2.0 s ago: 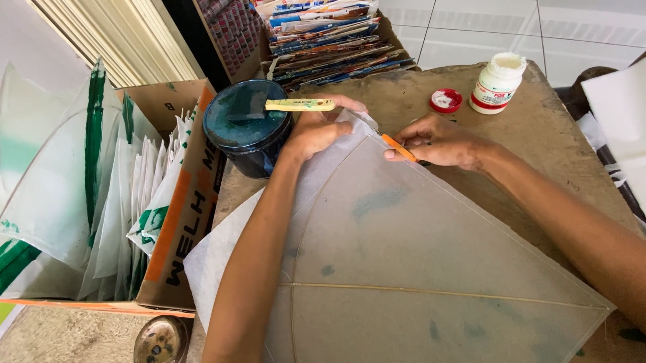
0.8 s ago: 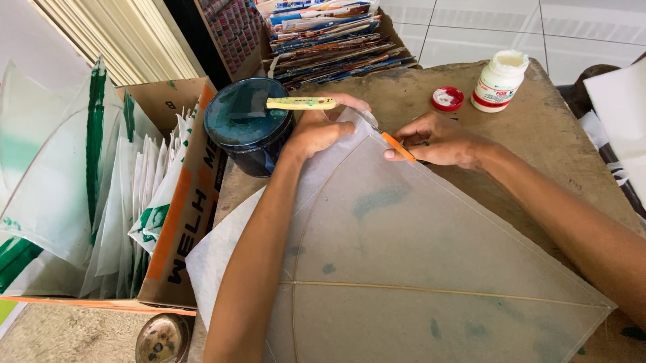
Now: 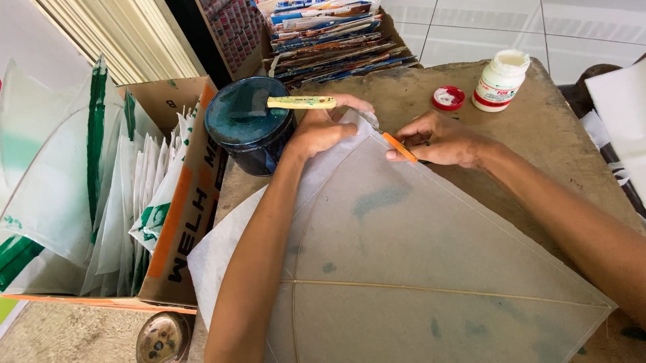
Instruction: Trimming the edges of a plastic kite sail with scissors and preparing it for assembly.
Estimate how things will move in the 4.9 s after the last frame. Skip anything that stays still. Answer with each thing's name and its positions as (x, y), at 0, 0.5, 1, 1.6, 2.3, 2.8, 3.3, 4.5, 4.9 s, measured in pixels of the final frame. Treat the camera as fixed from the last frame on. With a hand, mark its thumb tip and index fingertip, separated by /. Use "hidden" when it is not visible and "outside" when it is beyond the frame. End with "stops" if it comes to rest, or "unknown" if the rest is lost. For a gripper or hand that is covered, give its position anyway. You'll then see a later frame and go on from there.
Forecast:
orange-handled scissors: (387, 136) (386, 136) (386, 136) (389, 135) (451, 150) (468, 132) (556, 114) outside (473, 129)
translucent plastic kite with bamboo frame: (391, 264) (391, 264) (391, 265) (391, 264) (374, 270) (369, 277) (369, 277) (369, 277) (380, 280)
thin strip of white plastic: hidden hidden hidden (378, 126) (397, 136) (433, 144) (506, 154) hidden (641, 162)
left hand: (353, 130)/(372, 107) (354, 129)/(373, 106) (354, 130)/(373, 105) (353, 131)/(373, 101) (372, 118)/(371, 110) (446, 159)/(433, 133) (512, 152)/(516, 153) (563, 145)/(587, 141) (370, 157)/(377, 154)
right hand: (390, 158)/(387, 154) (388, 158)/(388, 153) (388, 159)/(387, 154) (393, 158)/(392, 154) (467, 175)/(461, 163) (463, 163)/(463, 143) (536, 150)/(535, 139) outside (468, 161)/(467, 145)

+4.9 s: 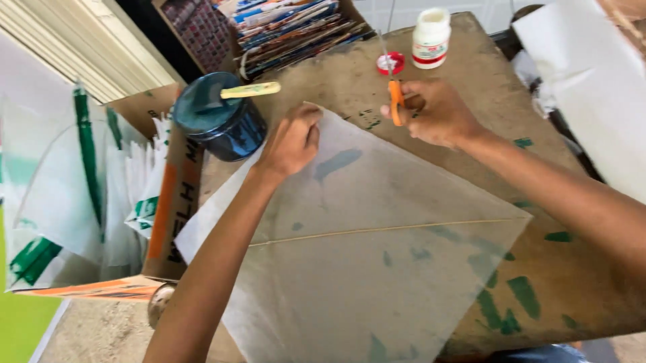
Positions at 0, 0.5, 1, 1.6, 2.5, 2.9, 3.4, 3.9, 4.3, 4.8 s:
orange-handled scissors: (394, 84) (331, 87) (325, 90) (326, 84) (335, 72) (366, 71) (408, 78) (450, 71) (482, 59) (437, 104)
translucent plastic kite with bamboo frame: (346, 232) (346, 231) (345, 232) (344, 231) (344, 231) (343, 241) (345, 251) (368, 249) (367, 242) (366, 241)
left hand: (318, 125)/(325, 122) (322, 137)/(323, 124) (323, 147)/(317, 129) (313, 149)/(315, 134) (300, 145)/(300, 145) (309, 143)/(318, 145) (365, 145)/(372, 150) (414, 155)/(438, 153) (447, 141)/(458, 138) (389, 133)/(383, 114)
right hand: (392, 111)/(395, 99) (327, 110)/(326, 103) (321, 110)/(323, 104) (318, 106)/(322, 100) (336, 95)/(337, 83) (356, 92)/(373, 95) (398, 104)/(407, 96) (439, 99)/(444, 89) (467, 85)/(471, 82) (439, 134)/(438, 112)

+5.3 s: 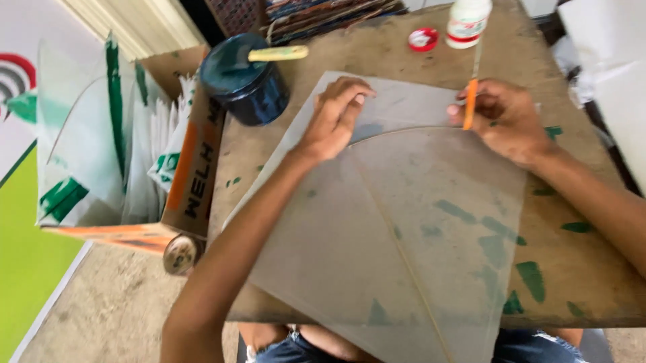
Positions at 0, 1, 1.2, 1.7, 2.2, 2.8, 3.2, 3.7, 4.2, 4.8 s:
orange-handled scissors: (473, 83) (401, 115) (321, 145) (247, 179) (227, 192) (229, 194) (230, 214) (242, 209) (254, 204) (255, 206)
translucent plastic kite with bamboo frame: (394, 222) (386, 217) (387, 221) (369, 222) (354, 224) (356, 224) stops
left hand: (357, 99)/(374, 96) (289, 171)/(293, 168) (280, 186)/(279, 183) (240, 232)/(242, 230) (223, 258)/(229, 254) (226, 256)/(235, 240) (237, 266)/(232, 238) (235, 268)/(233, 248) (230, 271)/(229, 249) (230, 271)/(230, 257)
right hand: (452, 112)/(459, 102) (391, 147)/(394, 124) (318, 174)/(315, 152) (247, 211)/(245, 192) (227, 223)/(225, 206) (228, 224)/(223, 205) (232, 235)/(223, 221) (244, 227)/(233, 215) (248, 226)/(251, 215) (250, 222)/(251, 213)

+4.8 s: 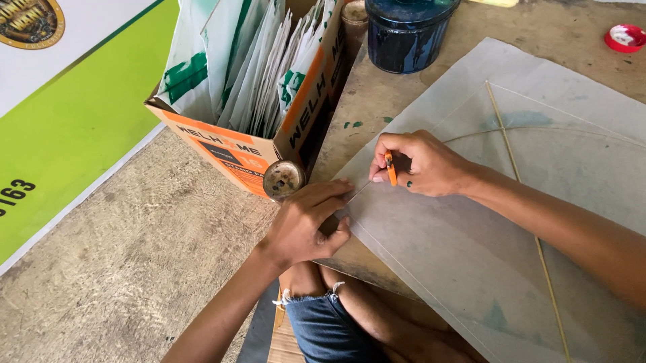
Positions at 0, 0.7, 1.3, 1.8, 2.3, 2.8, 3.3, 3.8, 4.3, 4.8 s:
orange-handled scissors: (389, 161) (387, 159) (452, 123) (470, 109) (510, 102) (564, 115) (597, 117) (591, 115) (595, 115) (630, 101)
translucent plastic kite with bamboo frame: (533, 219) (531, 219) (533, 224) (535, 228) stops
left hand: (349, 219)/(349, 205) (350, 220)/(352, 195) (392, 222)/(390, 186) (451, 239)/(455, 178) (493, 239)/(472, 173) (492, 234)/(474, 166) (505, 194)/(493, 161) (552, 193)/(506, 129) (533, 187)/(499, 129) (562, 160)/(534, 109)
right hand: (375, 176)/(382, 168) (371, 177)/(373, 164) (431, 142)/(435, 122) (442, 130)/(450, 112) (478, 118)/(489, 101) (524, 131)/(537, 115) (550, 130)/(567, 118) (551, 134)/(564, 117) (554, 131)/(569, 119) (580, 117)/(595, 107)

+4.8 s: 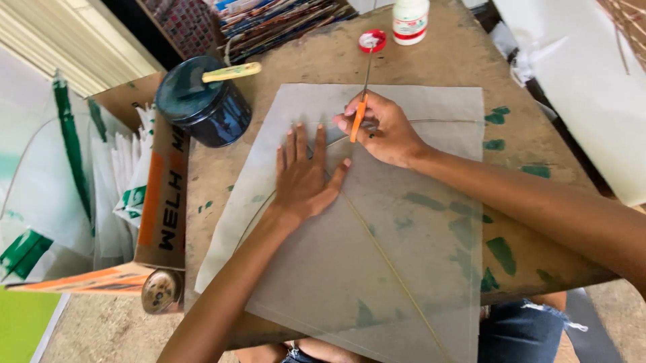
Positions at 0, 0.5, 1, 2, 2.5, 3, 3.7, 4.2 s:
orange-handled scissors: (362, 102) (462, 48) (497, 46) (462, 42) (446, 50) (419, 68) (422, 73) (427, 62)
left hand: (350, 161)/(322, 129) (414, 141)/(415, 107) (435, 147)/(443, 112) (398, 137)/(400, 104) (366, 127)/(358, 100) (369, 137)/(358, 104) stops
right hand: (340, 126)/(348, 114) (433, 76)/(438, 67) (456, 66)/(465, 63) (426, 57)/(433, 62) (413, 70)/(421, 70) (400, 92)/(405, 88) (398, 98)/(408, 92) (399, 91)/(403, 83)

